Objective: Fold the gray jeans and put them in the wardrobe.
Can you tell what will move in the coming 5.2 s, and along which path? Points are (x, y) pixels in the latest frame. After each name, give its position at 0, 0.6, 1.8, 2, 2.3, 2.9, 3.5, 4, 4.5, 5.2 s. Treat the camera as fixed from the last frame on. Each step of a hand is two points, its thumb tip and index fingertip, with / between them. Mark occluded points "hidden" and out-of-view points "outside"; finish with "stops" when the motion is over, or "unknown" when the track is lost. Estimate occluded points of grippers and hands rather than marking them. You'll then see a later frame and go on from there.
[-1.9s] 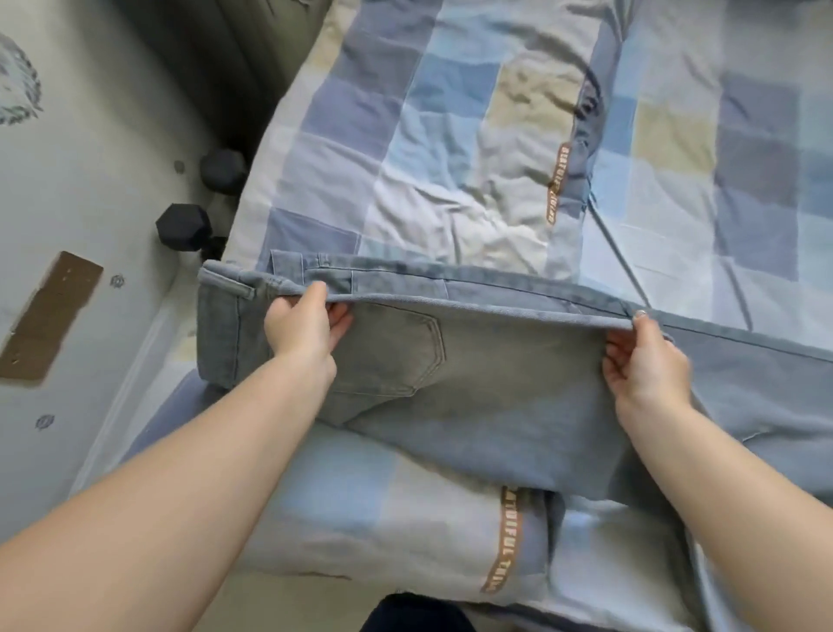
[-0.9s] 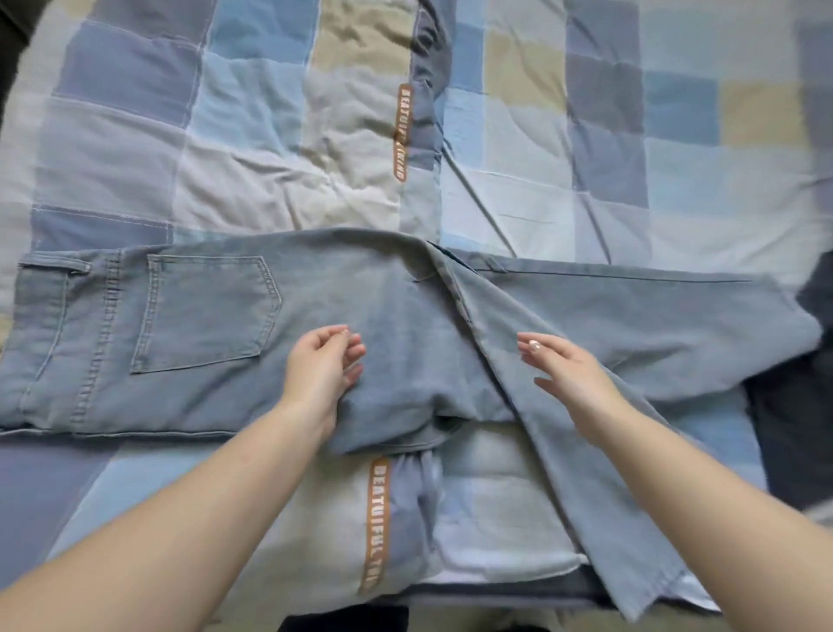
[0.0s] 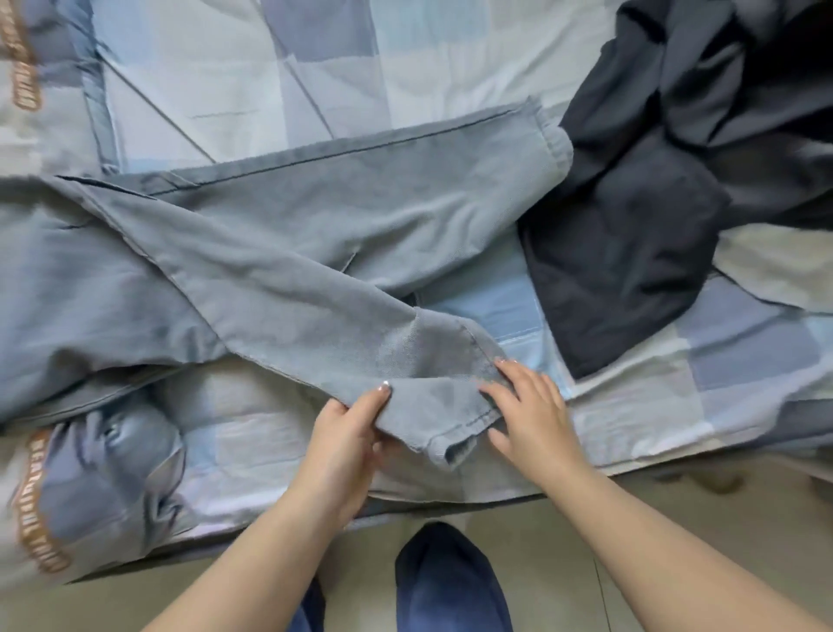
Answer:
gray jeans: (182, 261) (388, 264) (207, 226) (194, 251) (180, 260) (170, 263) (239, 237) (239, 237) (269, 259) (262, 323)
left hand: (386, 388)/(401, 388) (477, 48)/(478, 48) (578, 184)/(549, 138) (502, 281)/(491, 267) (428, 319)/(432, 319) (296, 311)/(301, 316) (191, 388)/(184, 369) outside outside outside
right hand: (487, 429)/(480, 379) (561, 199)/(553, 227) (582, 154)/(565, 142) (567, 241)/(566, 239) (607, 230)/(610, 224) (495, 273)/(491, 285) (231, 332)/(239, 329) outside (4, 464)/(3, 471) outside

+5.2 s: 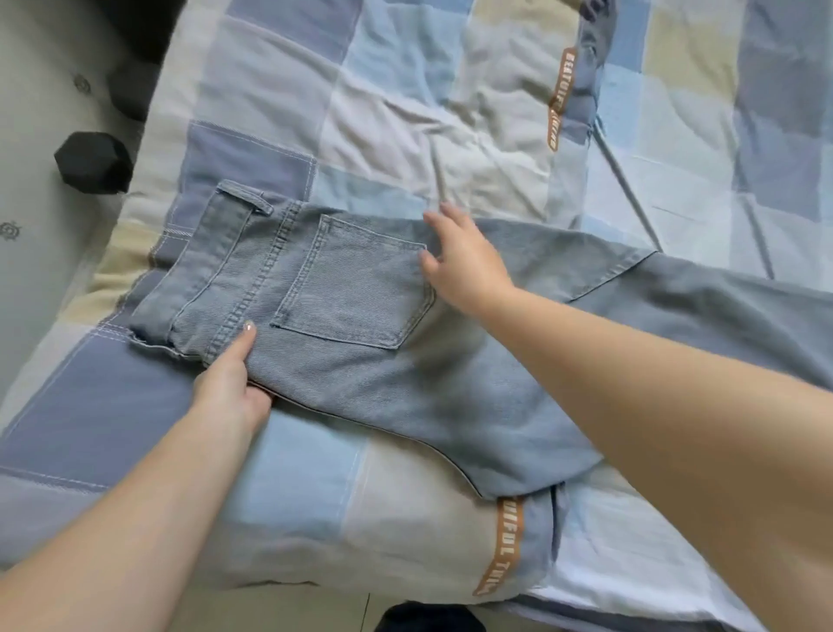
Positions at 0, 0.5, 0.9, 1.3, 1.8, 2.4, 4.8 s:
gray jeans: (508, 371) (491, 378) (503, 390) (485, 333) (568, 337) (580, 353) (746, 403)
left hand: (265, 323)/(261, 322) (209, 314)/(225, 304) (376, 263)/(380, 221) (718, 396)/(755, 313) outside outside outside
right hand: (420, 251)/(426, 209) (378, 275)/(398, 228) (425, 209)/(410, 218) (705, 290)/(704, 283) outside outside unknown

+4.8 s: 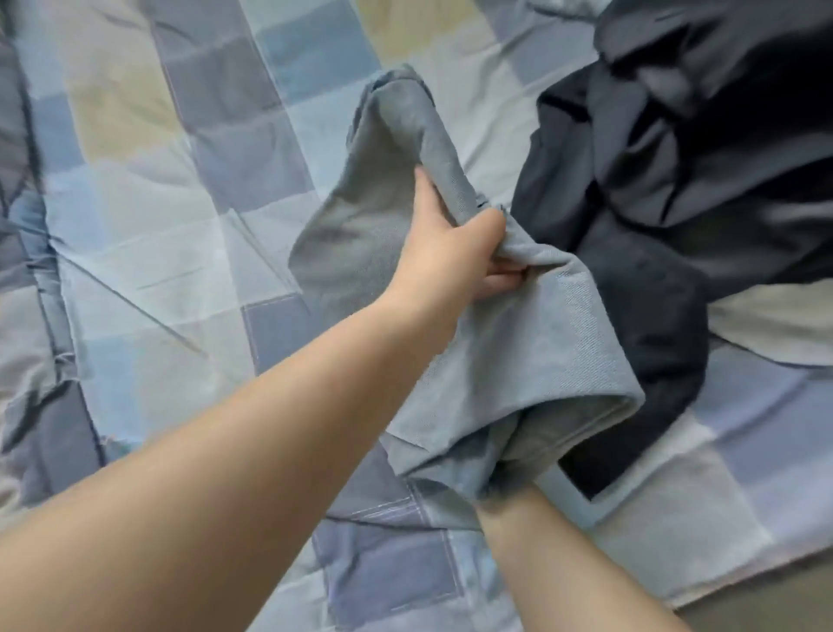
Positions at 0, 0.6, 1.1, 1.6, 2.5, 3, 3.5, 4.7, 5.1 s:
gray jeans: (488, 332) (473, 309) (436, 384) (397, 538) (390, 526) (394, 516) outside hidden hidden
left hand: (494, 225)/(469, 158) (381, 355)/(334, 354) (353, 424)/(345, 422) (305, 517)/(303, 503) (290, 555)/(290, 570) (291, 525)/(299, 533) (284, 625)/(292, 584) unknown

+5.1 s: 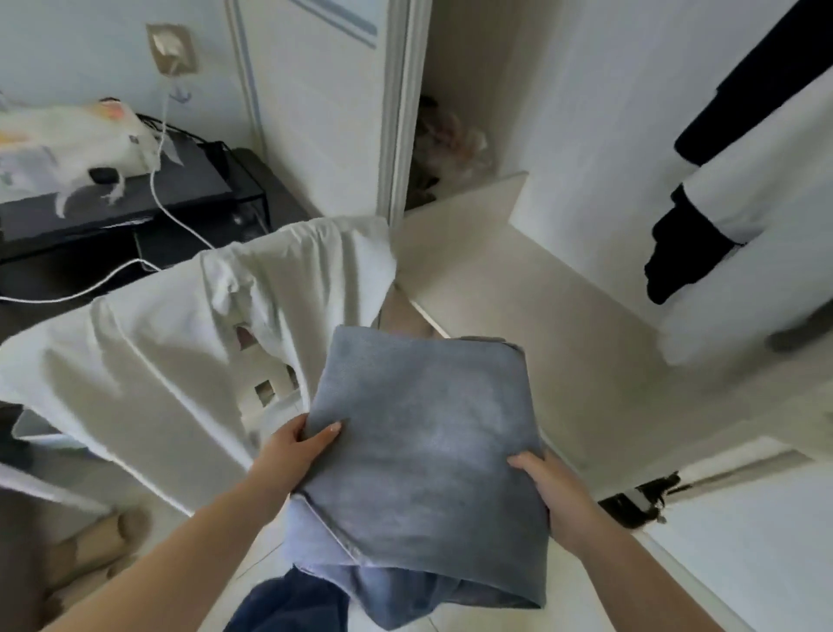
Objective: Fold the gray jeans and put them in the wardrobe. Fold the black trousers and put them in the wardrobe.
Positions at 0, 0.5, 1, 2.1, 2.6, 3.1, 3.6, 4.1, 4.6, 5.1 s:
gray jeans: (423, 463) (475, 355) (501, 296) (505, 276) (521, 260) (520, 260) (537, 227) (537, 227) hidden hidden
left hand: (341, 417)/(334, 417) (427, 306)/(420, 313) (466, 259)/(459, 263) (497, 263)/(492, 251) (513, 248)/(511, 235) (516, 245)/(514, 232) (497, 221)/(496, 221) (417, 142)/(417, 136) outside unknown
right hand: (503, 457)/(498, 445) (533, 375)/(529, 371) (542, 323)/(539, 322) (516, 281)/(539, 280) (531, 263)/(555, 261) (532, 259)/(554, 260) (532, 229)/(534, 225) (449, 142)/(449, 128) (94, 195)/(67, 165) unknown

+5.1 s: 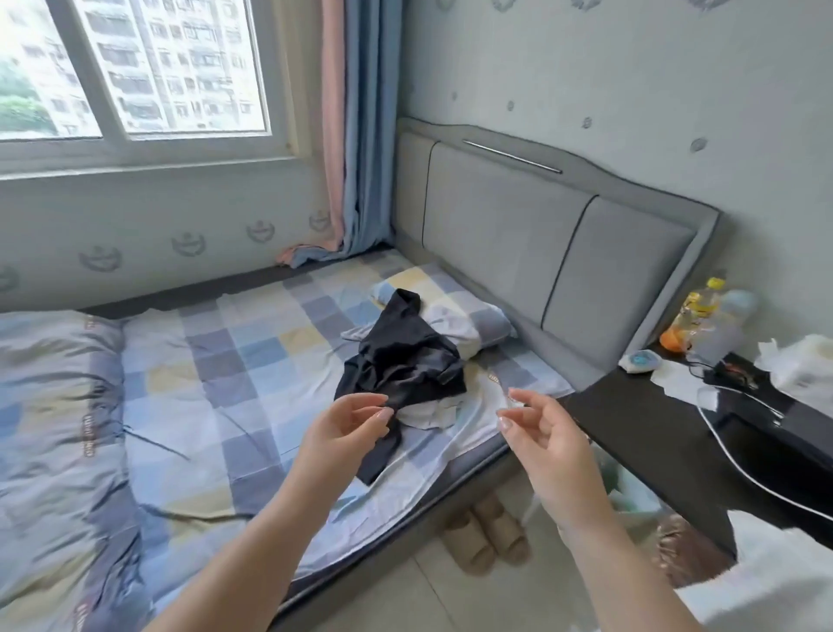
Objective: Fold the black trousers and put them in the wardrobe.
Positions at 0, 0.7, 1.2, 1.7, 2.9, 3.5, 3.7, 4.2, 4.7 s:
black trousers: (391, 358) (391, 358) (391, 358) (391, 358) (329, 333) (128, 310) (81, 308) outside (66, 217)
left hand: (385, 411)/(387, 401) (386, 332)/(385, 329) (420, 326)/(422, 322) (424, 346)/(416, 327) (258, 249)/(273, 236) outside outside outside outside
right hand: (498, 421)/(503, 396) (457, 327)/(459, 315) (445, 330)/(446, 327) (426, 336)/(431, 333) (328, 265)/(329, 259) (248, 211)/(256, 214) (227, 216)/(224, 209) (182, 183)/(180, 184) (168, 18)/outside

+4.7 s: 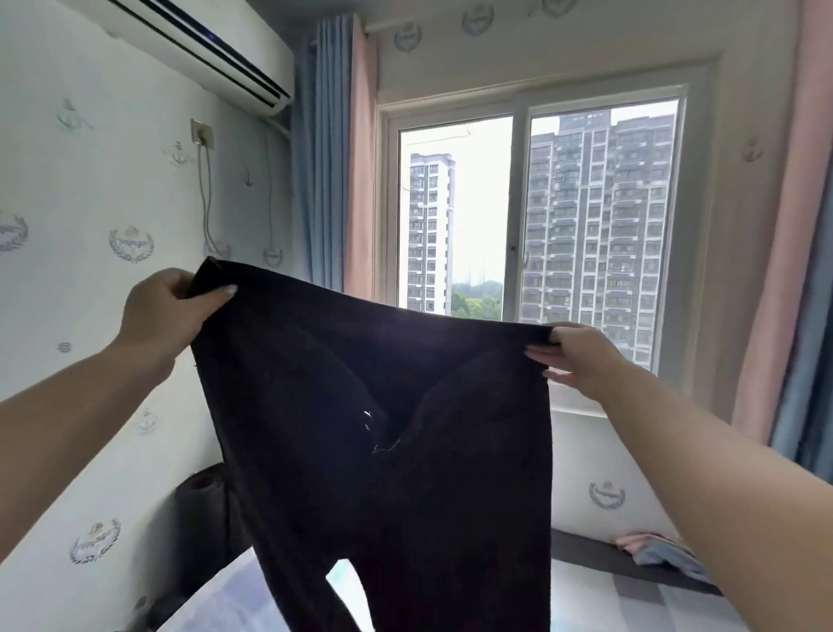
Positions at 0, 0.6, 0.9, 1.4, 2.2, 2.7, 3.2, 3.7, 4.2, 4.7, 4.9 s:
black trousers: (384, 508) (541, 461) (537, 514) outside outside outside outside outside outside stops
left hand: (236, 285)/(217, 291) (410, 261)/(407, 257) (360, 341)/(359, 350) (148, 622)/(149, 623) outside outside outside outside outside outside outside
right hand: (552, 345)/(534, 330) (778, 198)/(779, 195) (710, 248)/(677, 230) (428, 470)/(408, 463) (214, 621)/(206, 609) outside outside outside outside outside outside

